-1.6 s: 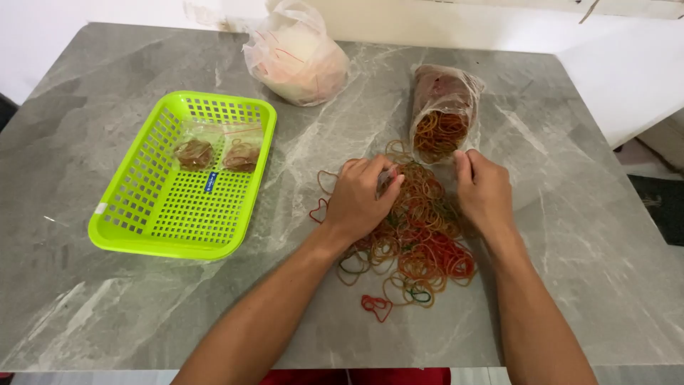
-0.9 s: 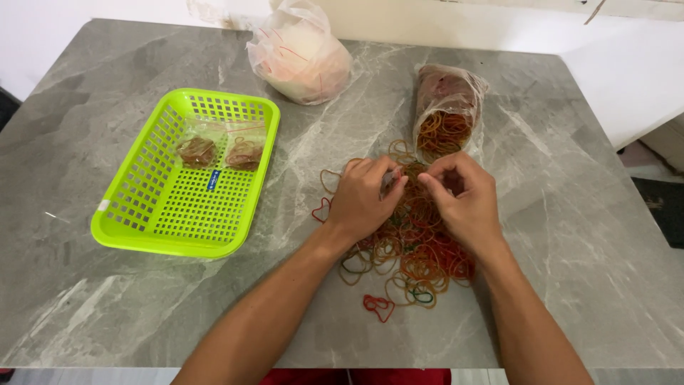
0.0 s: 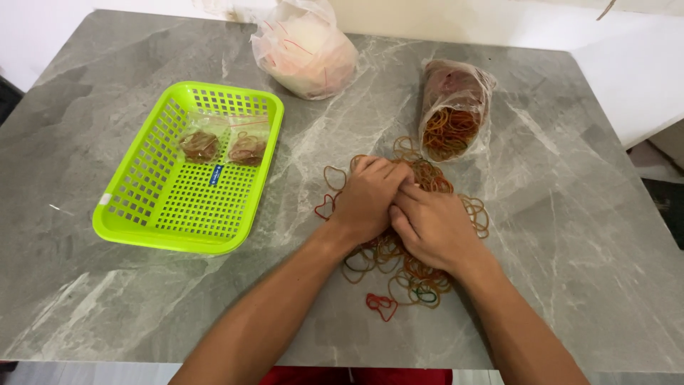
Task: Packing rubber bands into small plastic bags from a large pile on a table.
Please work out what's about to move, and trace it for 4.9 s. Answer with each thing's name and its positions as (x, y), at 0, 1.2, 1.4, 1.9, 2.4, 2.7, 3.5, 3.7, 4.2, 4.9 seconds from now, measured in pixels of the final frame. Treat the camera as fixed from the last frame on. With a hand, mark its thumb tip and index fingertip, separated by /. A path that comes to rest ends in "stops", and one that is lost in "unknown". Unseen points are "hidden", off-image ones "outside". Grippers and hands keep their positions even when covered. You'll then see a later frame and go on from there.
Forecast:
small clear zip bag: (400, 188) (364, 153) (338, 146) hidden hidden hidden hidden hidden (359, 156) (361, 157)
pile of loose rubber bands: (406, 241) (406, 241) (406, 241) (408, 227) (399, 228) (396, 239) (401, 255) (406, 261) (427, 246) (424, 245)
left hand: (398, 196)/(405, 183) (383, 142)/(378, 145) (355, 127)/(355, 136) (367, 144)/(371, 157) (370, 144)/(388, 157) (360, 146)/(378, 158) (353, 146)/(383, 136) (348, 143)/(379, 134) (341, 136)/(371, 135) (346, 136)/(369, 145)
right hand: (391, 206)/(398, 212) (425, 176)/(415, 164) (444, 164)/(436, 166) (418, 161)/(419, 144) (414, 162)/(395, 156) (383, 196)/(395, 207) (361, 237)/(370, 216) (370, 233)/(370, 210) (420, 200)/(419, 178) (400, 198)/(415, 163)

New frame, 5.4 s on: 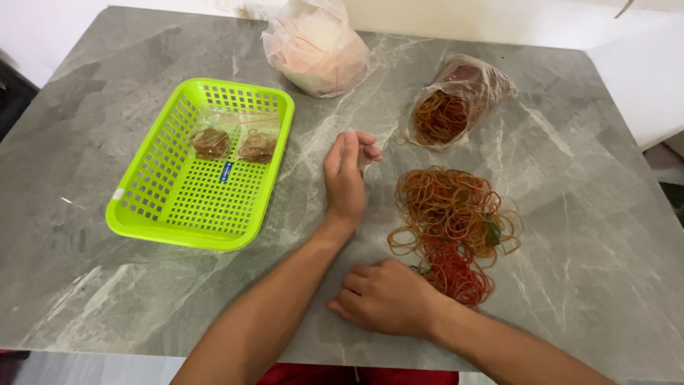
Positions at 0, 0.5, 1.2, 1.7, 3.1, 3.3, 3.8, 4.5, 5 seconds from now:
small clear zip bag: (367, 157) (367, 159) (397, 179) (415, 193) (419, 191) (414, 187) (416, 191) (412, 189) (417, 196)
left hand: (350, 134)/(373, 144) (352, 133)/(376, 147) (426, 175)/(411, 171) (441, 194)/(428, 182) (441, 203)/(429, 177) (436, 194)/(425, 176) (434, 201)/(429, 175) (427, 198)/(425, 174) (422, 205)/(433, 181)
right hand: (330, 304)/(357, 303) (406, 208)/(428, 217) (499, 146)/(480, 178) (477, 157)/(476, 186) (431, 187)/(439, 195) (443, 187)/(453, 184) (434, 192)/(445, 190) (433, 199)/(416, 191) (427, 220)/(415, 214)

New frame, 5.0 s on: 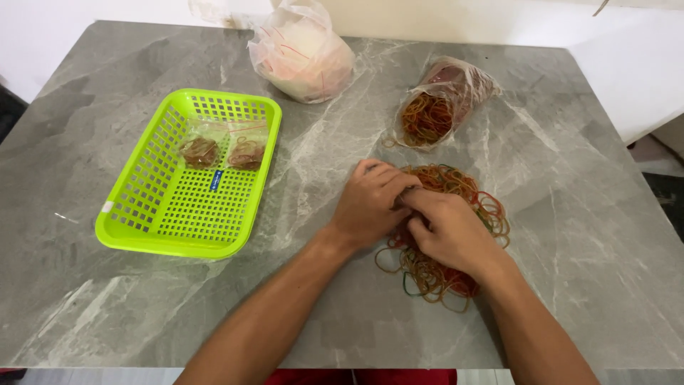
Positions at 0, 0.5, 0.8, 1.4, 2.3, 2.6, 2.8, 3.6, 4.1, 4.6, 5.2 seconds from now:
small clear zip bag: (404, 196) (402, 193) (404, 189) (384, 175) (367, 167) (371, 167) (370, 167) (377, 171) (390, 181) (398, 187) (407, 201)
left hand: (409, 204)/(418, 180) (407, 201)/(413, 180) (408, 195)/(412, 178) (404, 177)/(395, 171) (390, 159)/(377, 164) (392, 161)/(380, 167) (393, 161)/(381, 167) (401, 166)/(385, 169) (411, 179)/(400, 176) (408, 190)/(404, 179) (403, 206)/(414, 186)
right hand: (414, 218)/(403, 213) (415, 215)/(400, 209) (407, 218)/(394, 211) (427, 195)/(402, 175) (468, 155)/(467, 163) (465, 146)/(473, 169) (456, 153)/(461, 175) (447, 164)/(450, 152) (438, 174)/(438, 168) (413, 183)/(418, 174) (401, 218)/(412, 225)

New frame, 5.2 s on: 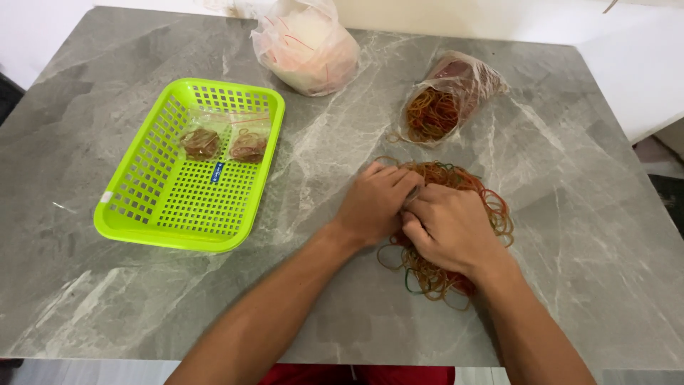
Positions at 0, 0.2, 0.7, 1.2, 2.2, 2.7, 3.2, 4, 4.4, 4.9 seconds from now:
small clear zip bag: (411, 198) (406, 192) (407, 194) (407, 187) (376, 164) (377, 172) (383, 171) stops
left hand: (407, 202)/(418, 182) (405, 197)/(417, 179) (404, 199)/(417, 181) (408, 192)/(420, 176) (387, 156)/(382, 161) (374, 173)/(376, 162) (401, 167)/(399, 164) (419, 179)/(414, 181) stops
right hand: (405, 215)/(416, 222) (407, 202)/(402, 198) (407, 205)/(409, 201) (417, 205)/(402, 205) (463, 159)/(467, 161) (455, 161)/(457, 165) (426, 178)/(432, 148) (418, 186)/(414, 161) (425, 178)/(435, 175) (414, 185)/(409, 169)

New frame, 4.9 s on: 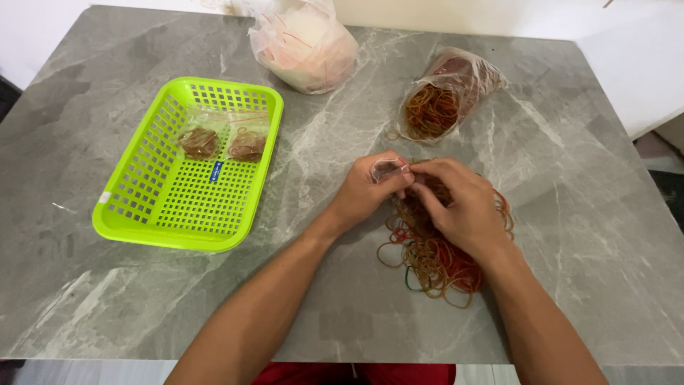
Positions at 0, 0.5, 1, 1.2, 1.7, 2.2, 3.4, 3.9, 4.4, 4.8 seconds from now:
small clear zip bag: (386, 170) (400, 186) (399, 188) (407, 200) (398, 187) (380, 164) stops
left hand: (414, 177)/(410, 177) (425, 181)/(411, 182) (408, 184)/(409, 178) (405, 192)/(416, 186) (407, 187)/(409, 178) (407, 159)/(392, 161) (399, 149)/(388, 162) stops
right hand: (414, 183)/(409, 166) (435, 170)/(450, 154) (416, 202)/(401, 192) (413, 209)/(412, 219) (421, 199)/(399, 193) (400, 200)/(400, 179) (426, 190)/(430, 188) (428, 181)/(428, 174) (443, 166)/(442, 174) (441, 171)/(447, 169)

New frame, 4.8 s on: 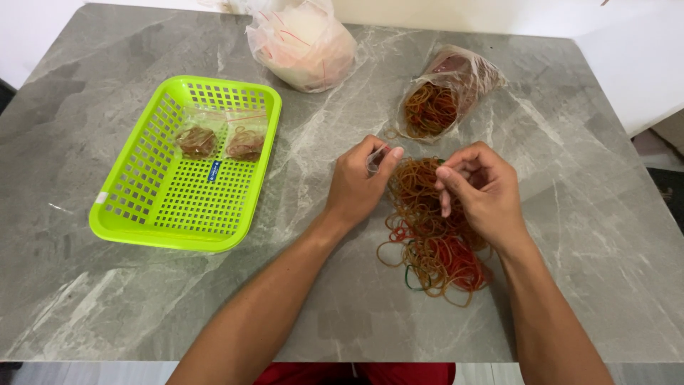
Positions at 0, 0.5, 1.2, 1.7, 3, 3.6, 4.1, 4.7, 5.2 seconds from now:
small clear zip bag: (377, 159) (394, 177) (401, 184) (401, 186) (399, 181) (406, 194) (404, 190) (403, 188) (370, 156)
left hand: (401, 150)/(388, 163) (419, 168)/(411, 173) (420, 178)/(416, 175) (423, 179)/(420, 173) (419, 184)/(409, 169) (411, 184)/(413, 180) (405, 186)/(412, 177) (405, 184)/(411, 172) (391, 146)/(383, 153)
right hand: (441, 169)/(447, 167) (430, 177)/(436, 169) (419, 178)/(423, 170) (424, 175)/(435, 169) (414, 182)/(422, 174) (404, 212)/(410, 218) (412, 207)/(402, 204) (411, 209)/(401, 206) (501, 183)/(493, 189)

